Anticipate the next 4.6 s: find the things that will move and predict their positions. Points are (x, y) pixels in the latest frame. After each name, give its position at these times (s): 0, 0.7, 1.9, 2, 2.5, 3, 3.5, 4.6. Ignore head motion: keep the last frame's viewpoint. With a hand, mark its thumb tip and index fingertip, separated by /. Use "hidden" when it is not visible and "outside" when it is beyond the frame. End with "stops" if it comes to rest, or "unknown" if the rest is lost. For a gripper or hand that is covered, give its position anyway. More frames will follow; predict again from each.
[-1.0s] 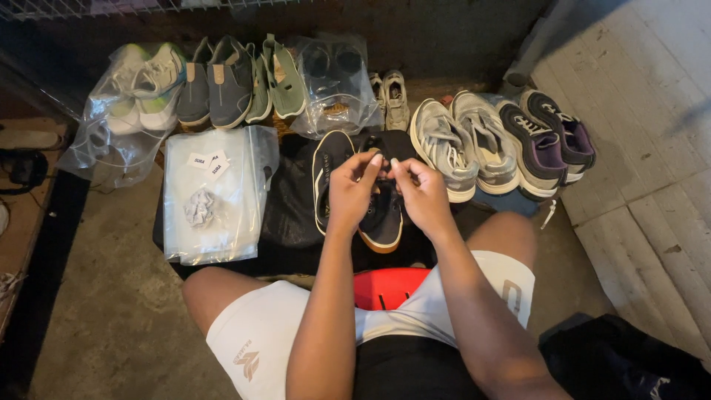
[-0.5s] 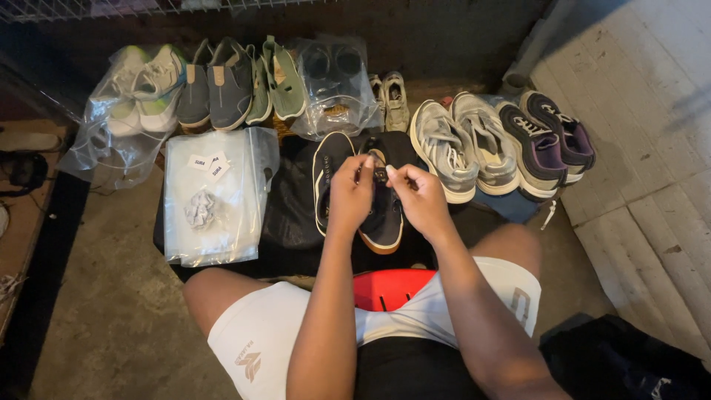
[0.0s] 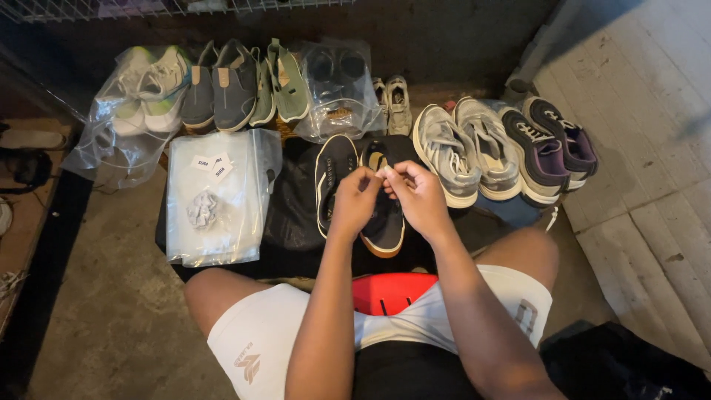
black shoelace: (381, 180) (391, 188) (392, 165) (390, 164) (393, 199) (393, 195) (399, 191) (400, 194)
left hand: (380, 177)/(383, 183) (394, 178)/(395, 191) (408, 203)/(412, 200) (403, 196)/(408, 200) (387, 172)/(397, 180) (396, 168)/(406, 188) (377, 167)/(394, 170) (396, 176)/(412, 174)
right hand: (387, 170)/(384, 174) (408, 171)/(415, 138) (384, 116)/(391, 128) (385, 112)/(387, 114) (405, 202)/(390, 203) (399, 198)/(391, 204) (422, 192)/(420, 204) (406, 200)/(400, 208)

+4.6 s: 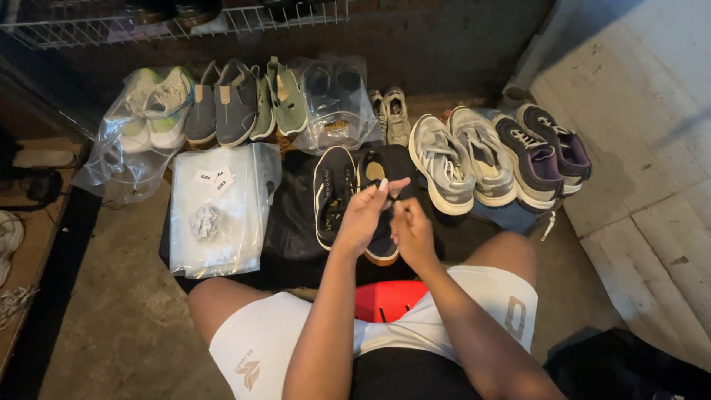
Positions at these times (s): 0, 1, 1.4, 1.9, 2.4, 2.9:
left hand: (386, 183)/(402, 181) (388, 183)/(403, 184) (364, 176)/(385, 170) (379, 184)/(392, 180) (383, 235)/(370, 216) (362, 223)/(367, 212)
right hand: (399, 206)/(393, 214) (396, 200)/(388, 204) (423, 191)/(425, 197) (392, 194)/(389, 204) (415, 176)/(415, 181) (409, 195)/(409, 205)

